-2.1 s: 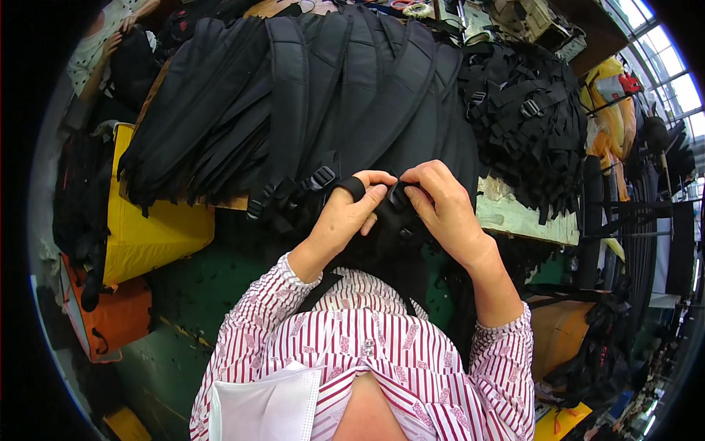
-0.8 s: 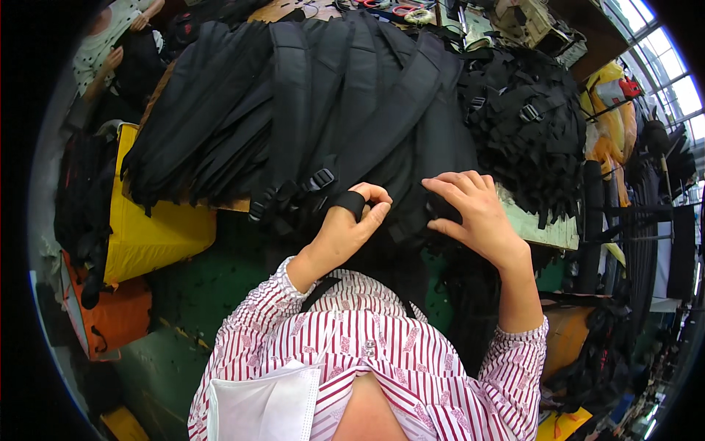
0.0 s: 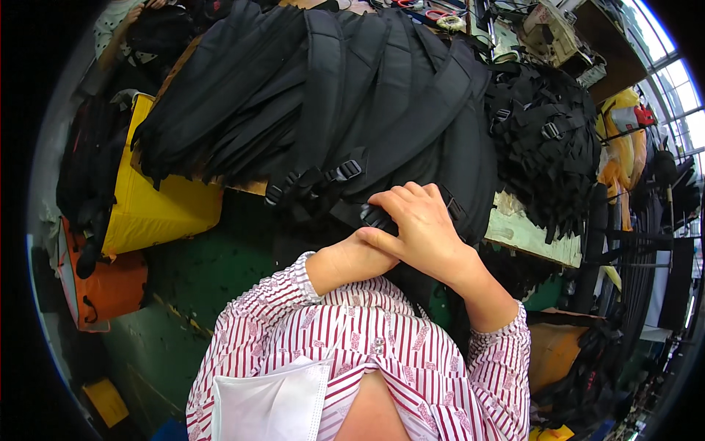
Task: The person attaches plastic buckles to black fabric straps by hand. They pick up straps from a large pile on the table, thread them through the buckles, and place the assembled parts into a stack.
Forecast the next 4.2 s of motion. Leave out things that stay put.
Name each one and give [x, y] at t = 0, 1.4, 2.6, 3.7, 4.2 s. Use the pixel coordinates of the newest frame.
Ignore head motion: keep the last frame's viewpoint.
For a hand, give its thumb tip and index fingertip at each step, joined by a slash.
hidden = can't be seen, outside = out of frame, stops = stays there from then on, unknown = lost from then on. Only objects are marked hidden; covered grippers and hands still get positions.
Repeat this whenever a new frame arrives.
black padded shoulder strap: [465, 149] [465, 149] [482, 119] [481, 127] [481, 127]
black webbing strap with buckle: [374, 216] [393, 234] [370, 232] [351, 201] [358, 215]
left hand: [398, 250]/[409, 239] [390, 238]/[404, 219] [366, 238]/[378, 227] [346, 209]/[354, 186] [355, 226]/[360, 195]
right hand: [367, 232]/[376, 199] [395, 167]/[397, 150] [464, 158]/[466, 150] [420, 207]/[415, 186] [385, 204]/[384, 195]

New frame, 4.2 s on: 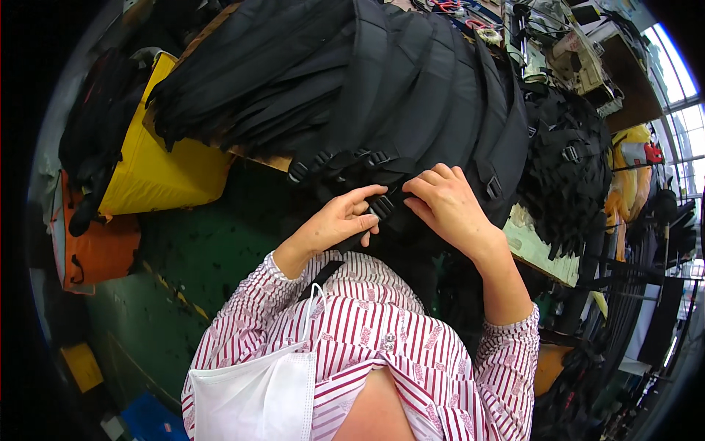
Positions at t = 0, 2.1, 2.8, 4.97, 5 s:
black webbing strap with buckle: [380, 206] [392, 188] [394, 192] stops
left hand: [377, 217]/[383, 187] [383, 188]/[393, 186] [392, 188]/[397, 189] [400, 186]/[404, 187] [398, 185]/[404, 186]
right hand: [411, 199]/[411, 189] [403, 169]/[405, 178] [399, 183]/[399, 179] [414, 195]/[406, 180] [414, 195]/[406, 180]

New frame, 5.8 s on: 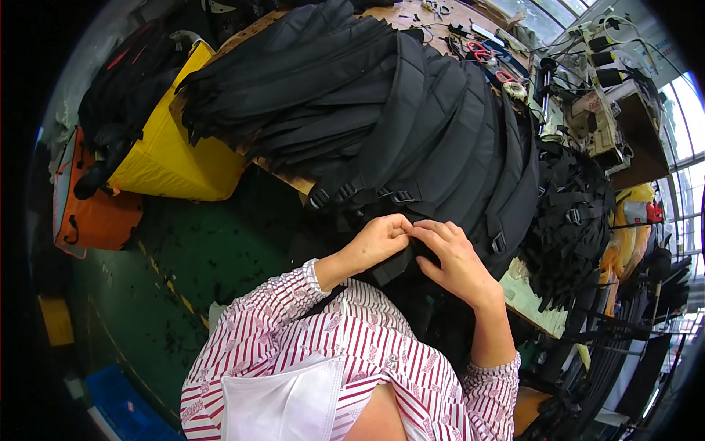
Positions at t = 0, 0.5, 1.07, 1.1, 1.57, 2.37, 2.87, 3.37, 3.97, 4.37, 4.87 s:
black webbing strap with buckle: [403, 254] [401, 245] [417, 240] [417, 240] [419, 240] [419, 238] [418, 238] [417, 237] hidden hidden hidden
black padded shoulder strap: [399, 112] [399, 112] [406, 108] [411, 109] [429, 132] [414, 144] stops
bunch of black padded straps: hidden hidden hidden hidden hidden [354, 97] [368, 86] [374, 40] [488, 100] [494, 219] [482, 218]
left hand: [408, 236]/[414, 234] [383, 239]/[380, 240] [388, 172]/[385, 133] [388, 171]/[387, 133] [394, 169]/[401, 150] [357, 142]/[357, 87] [350, 120]/[360, 88] [329, 75]/[322, 52] [432, 137]/[435, 93] [458, 232]/[480, 195] [465, 267]/[477, 209]
right hand: [425, 253]/[417, 227] [418, 252]/[421, 225] [413, 251]/[420, 225] [413, 250]/[421, 225] [414, 250]/[423, 226] [413, 249]/[423, 226] [413, 248]/[422, 224] [412, 246]/[421, 224] [419, 241]/[431, 214] [499, 238]/[482, 212] [502, 229]/[492, 215]

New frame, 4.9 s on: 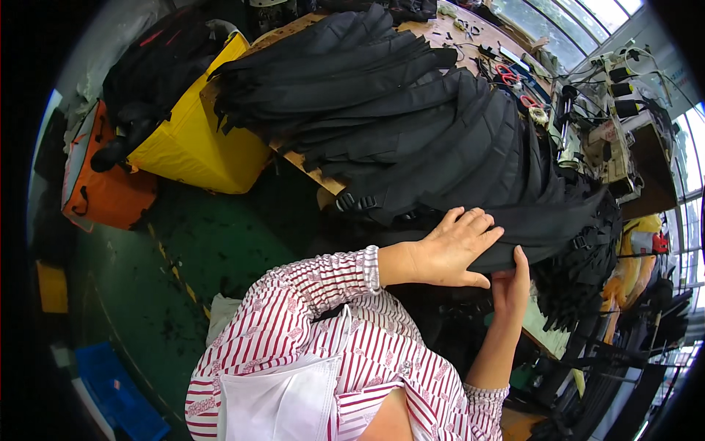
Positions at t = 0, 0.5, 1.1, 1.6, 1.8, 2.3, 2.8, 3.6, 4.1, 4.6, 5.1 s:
bunch of black padded straps: [501, 234] [486, 241] [483, 241] [481, 240] [480, 239] [480, 238] [478, 238] [478, 257] [496, 258] [489, 250] [495, 247]
bunch of black padded straps: hidden [385, 129] [392, 128] [389, 117] [389, 104] [380, 32] [462, 68] [509, 216] [516, 155] [501, 181] [501, 184]
left hand: [482, 279]/[498, 225] [467, 223]/[477, 202] [372, 157]/[392, 130] [378, 132]/[384, 113] [372, 114]/[377, 93] [324, 52]/[326, 38] [391, 91]/[398, 74] [437, 230]/[461, 193] [412, 178]/[426, 143] [412, 241]/[426, 190] [351, 134]/[354, 119]
right hand: [518, 246]/[510, 233] [519, 246]/[511, 235] [515, 246]/[511, 235] [514, 247]/[510, 237] [514, 249]/[510, 238] [512, 248]/[509, 236] [511, 248]/[508, 236] [505, 247]/[499, 237] [519, 245]/[516, 227] [519, 212]/[525, 209] [527, 217]/[527, 217]

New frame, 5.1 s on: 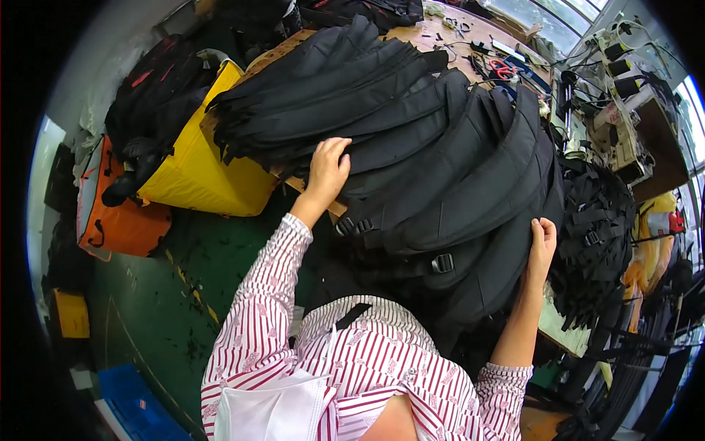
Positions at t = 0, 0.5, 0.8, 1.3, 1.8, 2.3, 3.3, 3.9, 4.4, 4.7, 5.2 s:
bunch of black padded straps: [342, 105] [342, 105] [344, 101] [352, 97] [348, 91] [331, 110] [331, 110] [331, 110] [331, 110] [331, 110] hidden
black padded shoulder strap: hidden hidden hidden hidden hidden [452, 165] [455, 141] stops
black padded shoulder strap: hidden hidden hidden hidden hidden [363, 138] [363, 138] [366, 135] [350, 142] [334, 136] [367, 127]
left hand: [350, 152]/[351, 137] [350, 144]/[351, 122] [348, 140]/[350, 124] [346, 122]/[349, 113] [320, 103]/[316, 91] [403, 217]/[416, 194] [394, 200]/[399, 189] [313, 164]/[316, 148] [302, 164]/[305, 151] [290, 156]/[292, 144] [325, 145]/[328, 134]

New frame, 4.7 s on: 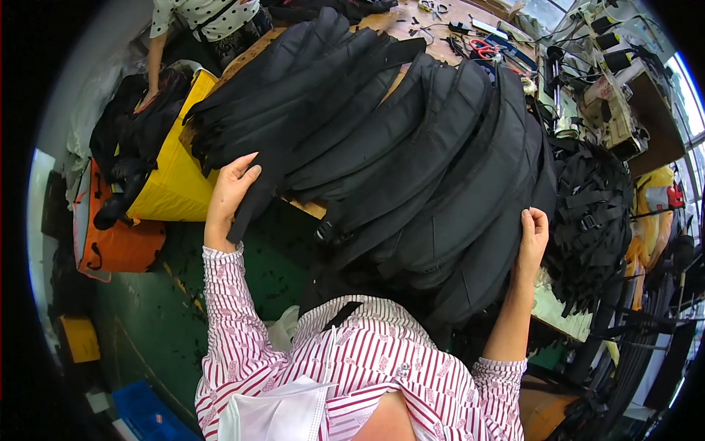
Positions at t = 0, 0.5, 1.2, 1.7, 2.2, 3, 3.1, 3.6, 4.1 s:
bunch of black padded straps: [496, 247] [496, 247] [491, 223] stops
black padded shoulder strap: [303, 138] [339, 123] [396, 121] stops
bundle of black webbing straps with buckles: [588, 213] [588, 213] [588, 213] [588, 213] [577, 207] [576, 204] [580, 208] [607, 215] [656, 210]
left hand: [260, 165]/[262, 151] [297, 148]/[298, 136] [385, 188]/[389, 167] [379, 192]/[384, 171] [368, 198]/[372, 177] [369, 197]/[371, 177] [371, 195]/[374, 176] [379, 193]/[384, 173] [377, 191]/[386, 166]
right hand: [525, 208]/[525, 207] [518, 212]/[521, 209] [510, 203]/[511, 198] [619, 188]/[625, 192] [605, 181]/[628, 192] [618, 199]/[630, 201] [622, 202]/[633, 205] [643, 204]/[648, 203] [691, 187]/[694, 185]

